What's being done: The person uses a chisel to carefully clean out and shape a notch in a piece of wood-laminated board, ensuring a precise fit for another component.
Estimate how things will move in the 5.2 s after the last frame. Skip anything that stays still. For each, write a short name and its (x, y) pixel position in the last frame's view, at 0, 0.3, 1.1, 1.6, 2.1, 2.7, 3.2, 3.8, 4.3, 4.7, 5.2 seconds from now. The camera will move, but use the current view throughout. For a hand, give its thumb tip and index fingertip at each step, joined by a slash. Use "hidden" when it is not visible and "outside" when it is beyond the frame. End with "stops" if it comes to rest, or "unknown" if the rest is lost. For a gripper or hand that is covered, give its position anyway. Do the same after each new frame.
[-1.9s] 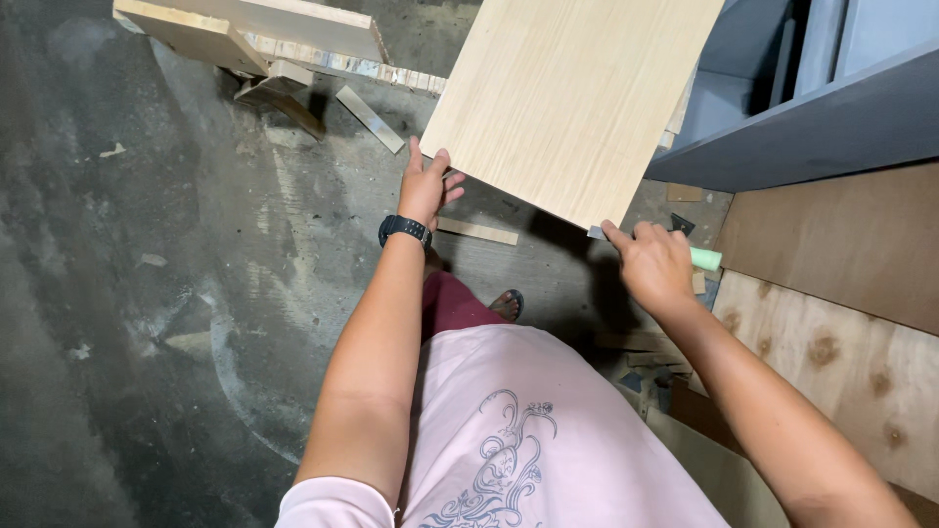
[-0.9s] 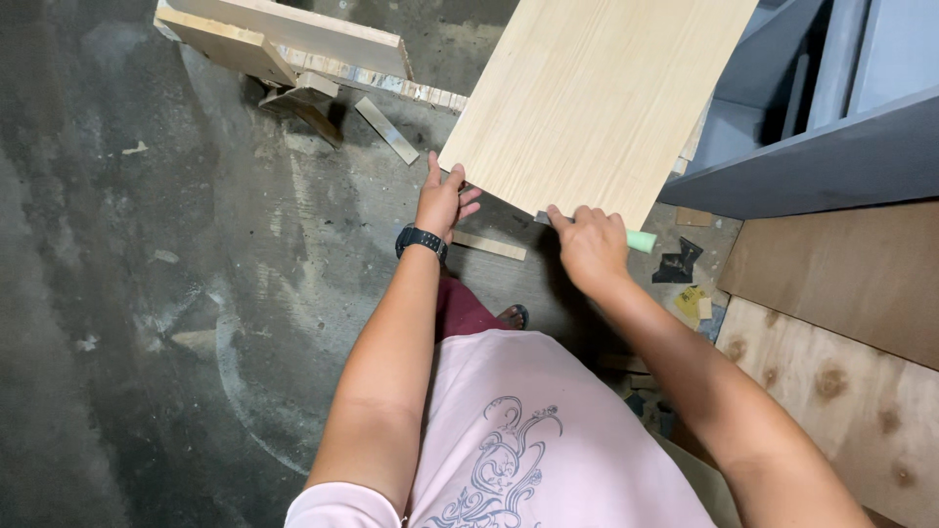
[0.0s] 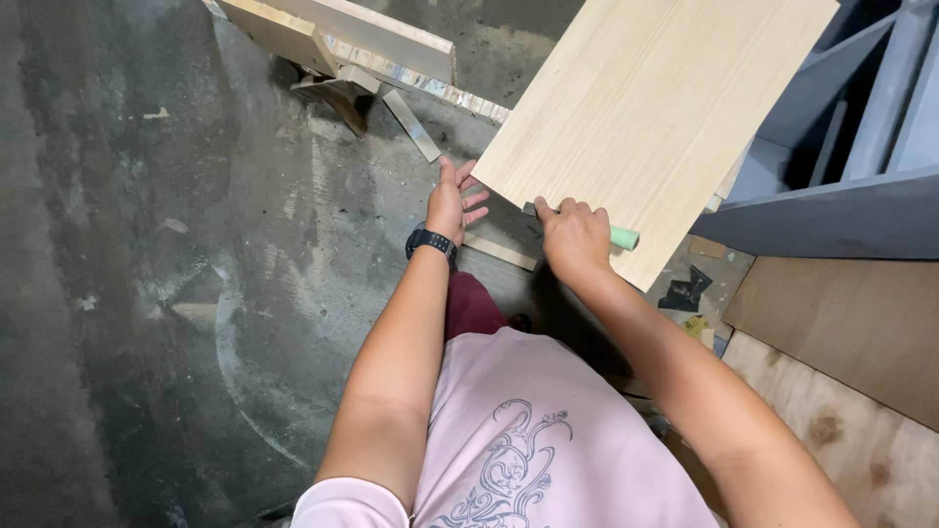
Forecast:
light wood-laminated board: (654, 114) (653, 113) (649, 94) (646, 96) (646, 88) stops
chisel with green handle: (584, 224) (561, 206) (544, 192) (549, 197) (558, 195) (546, 188) (549, 182) (553, 190) (550, 185) (546, 180) (550, 188)
left hand: (441, 162)/(475, 166) (437, 162)/(477, 166) (414, 182)/(479, 176) (412, 194)/(477, 177) (540, 245)/(529, 209) (567, 221)/(556, 196) (567, 217)/(557, 196) (566, 212)/(556, 195) (563, 208)/(554, 195) stops
right hand: (558, 231)/(541, 214) (533, 211)/(517, 196) (515, 200)/(502, 189) (517, 202)/(502, 192) (531, 204)/(511, 195) (520, 202)/(500, 191) stops

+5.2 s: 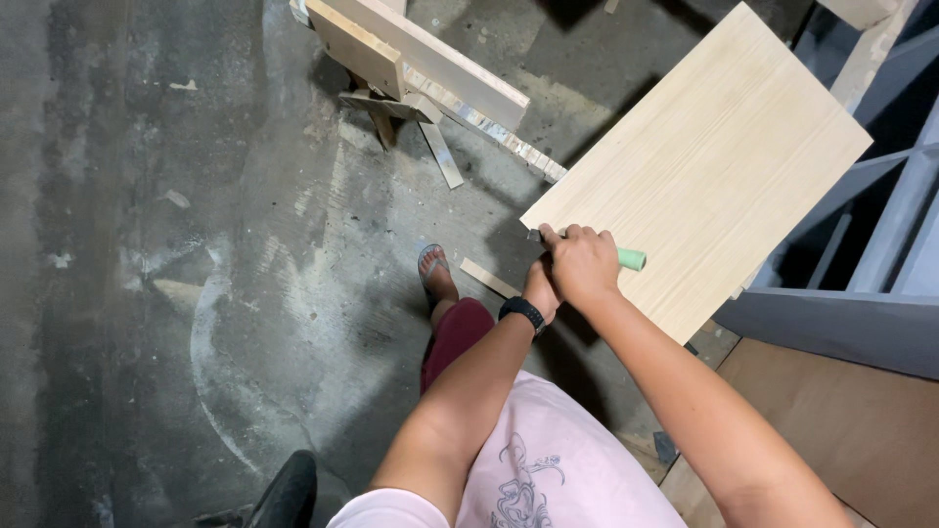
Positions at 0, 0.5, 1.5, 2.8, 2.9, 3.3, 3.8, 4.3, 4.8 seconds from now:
light wood-laminated board: (697, 172) (700, 171) (706, 184) (712, 184) (712, 184) (709, 183) (711, 177) (699, 180) (667, 209)
chisel with green handle: (588, 248) (581, 234) (616, 302) (659, 324) (659, 324) (712, 319) (815, 241) (810, 204) (781, 304)
left hand: (596, 265)/(586, 256) (593, 259)/(583, 255) (523, 216)/(519, 217) (535, 275)/(535, 260) (540, 279)/(539, 259) (571, 252)/(570, 243) (565, 251)/(517, 246) (575, 284)/(561, 298) (495, 280)/(484, 296)
right hand: (560, 254)/(543, 240) (554, 241)/(536, 230) (606, 292)/(604, 275) (651, 321)/(648, 304) (645, 318)/(647, 303) (722, 287)/(696, 293) (821, 202)/(814, 214) (810, 166)/(808, 181) (767, 273)/(765, 278)

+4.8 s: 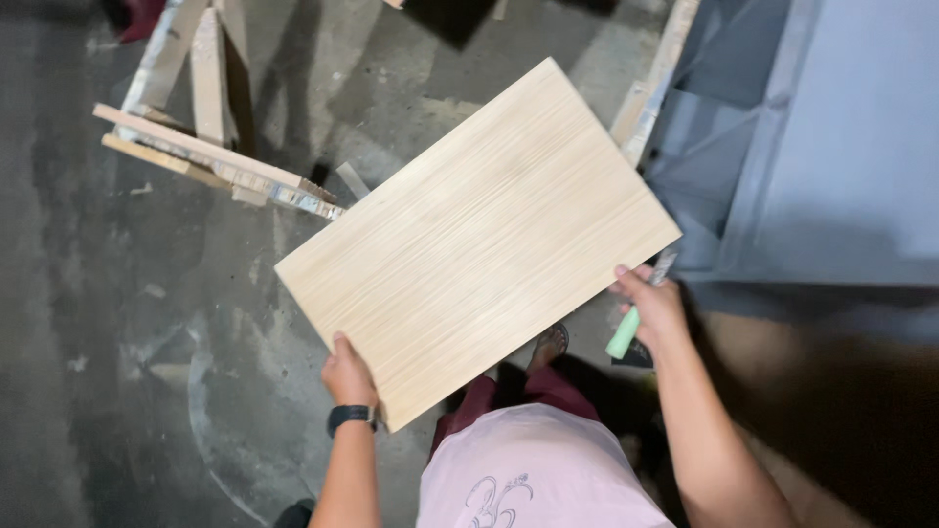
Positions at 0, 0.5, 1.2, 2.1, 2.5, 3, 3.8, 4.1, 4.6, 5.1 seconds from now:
light wood-laminated board: (477, 243) (453, 279) (476, 265) (481, 267) (486, 267) (487, 267) (484, 268) (480, 270) stops
chisel with green handle: (640, 305) (602, 350) (599, 344) (626, 328) (699, 307) (699, 302) (699, 291) (692, 279) (671, 250) (666, 251)
left hand: (342, 341)/(350, 353) (322, 334)/(311, 352) (539, 267)/(483, 229) (572, 226)/(516, 204) stops
right hand: (618, 277)/(623, 280) (578, 322)/(587, 324) (582, 317)/(586, 317) (607, 300)/(606, 310) (684, 299)/(671, 275) (673, 292)/(661, 270) (670, 286)/(659, 263) (667, 281)/(653, 255) (649, 253)/(631, 228) (643, 250)/(627, 226)

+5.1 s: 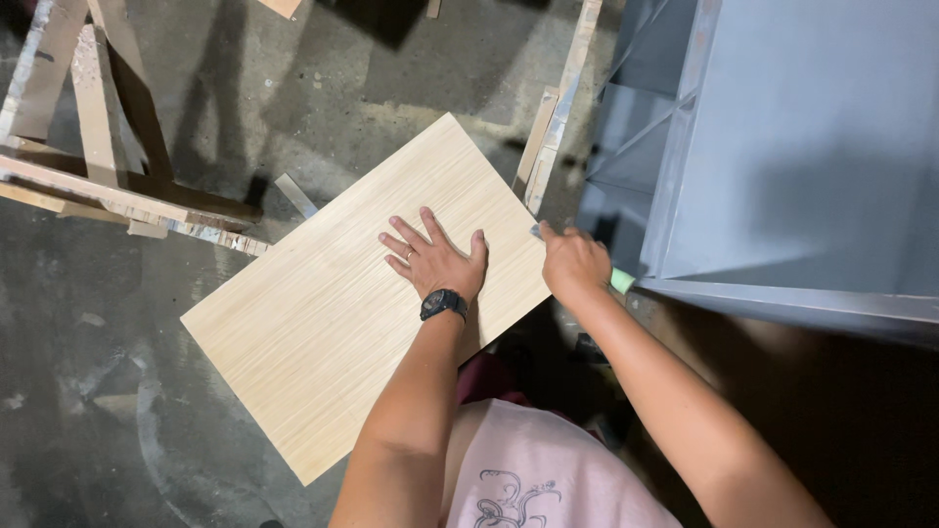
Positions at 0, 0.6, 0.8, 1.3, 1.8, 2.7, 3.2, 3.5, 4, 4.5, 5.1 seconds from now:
chisel with green handle: (581, 258) (561, 256) (555, 254) (552, 255) (551, 258) (549, 239) (547, 242) (543, 238) (542, 243) (537, 239) (544, 228)
right hand: (559, 259)/(544, 235) (545, 258)/(549, 238) (545, 258)/(549, 238) (544, 262)/(548, 241) (544, 264)/(548, 244) (543, 254)/(545, 236) (541, 250)/(543, 232) (539, 249)/(539, 233) (538, 250)/(539, 234) (534, 247)/(533, 234) (536, 241)/(536, 226)

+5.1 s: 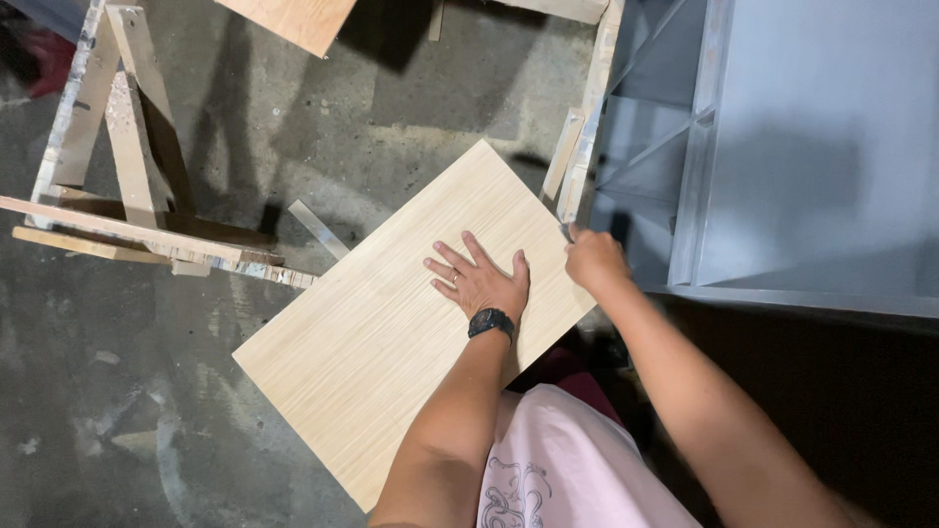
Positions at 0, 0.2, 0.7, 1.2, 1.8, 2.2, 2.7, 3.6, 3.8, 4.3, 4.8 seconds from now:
chisel with green handle: (578, 245) (574, 250) (571, 241) (567, 236) (567, 226) (564, 223) (562, 220) (549, 220) (551, 211) (545, 213) (542, 212)
right hand: (572, 258)/(569, 243) (570, 260)/(567, 243) (567, 253)/(564, 237) (563, 247)/(559, 233) (563, 237)/(563, 224) (559, 237)/(558, 228) (558, 235)/(553, 224) (550, 231)/(553, 233) (550, 227)/(553, 227) (542, 225)/(545, 227) (542, 226)/(544, 222)

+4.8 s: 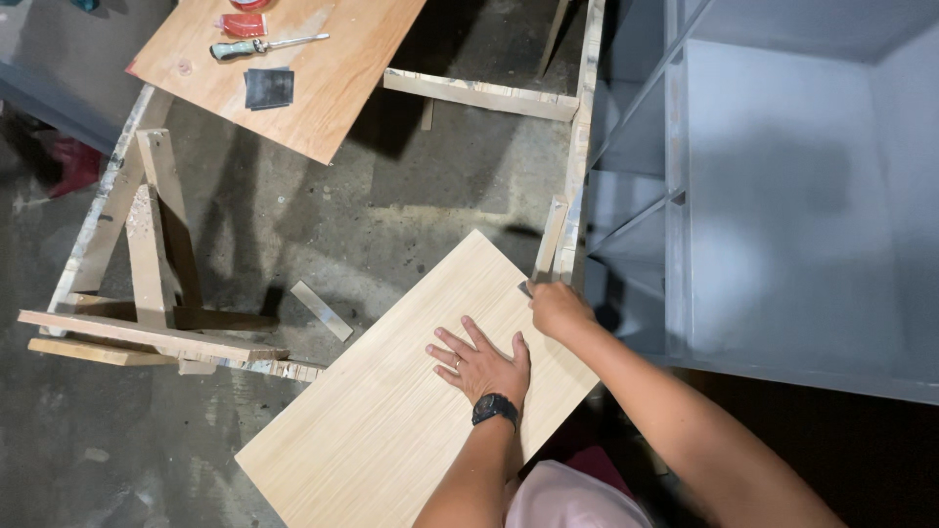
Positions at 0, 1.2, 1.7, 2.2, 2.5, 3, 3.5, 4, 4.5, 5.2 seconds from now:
chisel with green handle: (537, 296) (541, 290) (533, 295) (532, 290) (533, 281) (534, 280) (532, 278) (531, 279) stops
right hand: (538, 310)/(539, 305) (538, 301)/(544, 300) (534, 303)/(534, 293) (532, 301)/(531, 292) (533, 298)/(531, 284) (532, 293)/(531, 280) (530, 293)/(528, 279) stops

